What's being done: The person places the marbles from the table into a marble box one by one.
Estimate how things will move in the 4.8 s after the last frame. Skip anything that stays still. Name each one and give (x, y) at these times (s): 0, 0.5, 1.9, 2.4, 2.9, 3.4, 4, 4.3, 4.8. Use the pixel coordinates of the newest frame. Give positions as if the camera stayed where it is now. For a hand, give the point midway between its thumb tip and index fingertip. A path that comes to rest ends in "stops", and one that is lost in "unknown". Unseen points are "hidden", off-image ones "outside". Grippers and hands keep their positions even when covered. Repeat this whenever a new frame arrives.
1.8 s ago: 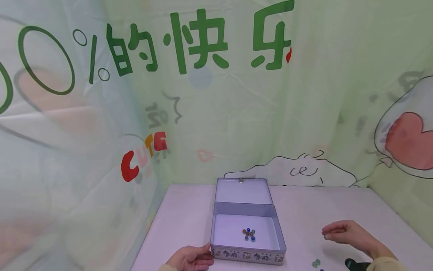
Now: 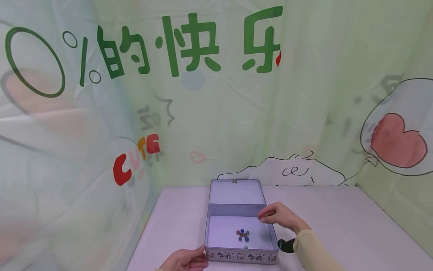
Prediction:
green glass marble: (310, 260) (310, 260) (309, 259) (311, 254) (308, 235) (272, 219) (251, 220) (250, 222) (236, 242)
right hand: (269, 219) (300, 221) (318, 256) (320, 249) (317, 229) (282, 215) (263, 218) (263, 218) (269, 216)

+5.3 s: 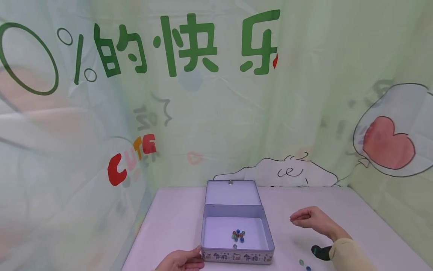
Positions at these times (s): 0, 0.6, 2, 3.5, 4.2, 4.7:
blue glass marble: (308, 268) (308, 268) (309, 245) (241, 244) stops
right hand: (301, 220) (314, 256) (316, 240) (262, 217) (297, 223) (306, 238)

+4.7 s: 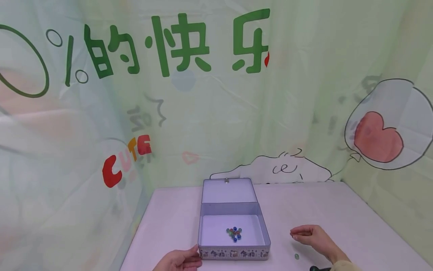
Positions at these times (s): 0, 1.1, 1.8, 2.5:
green glass marble: (296, 256) (297, 258) (270, 218) (248, 220)
right hand: (300, 233) (302, 249) (277, 213) (255, 214)

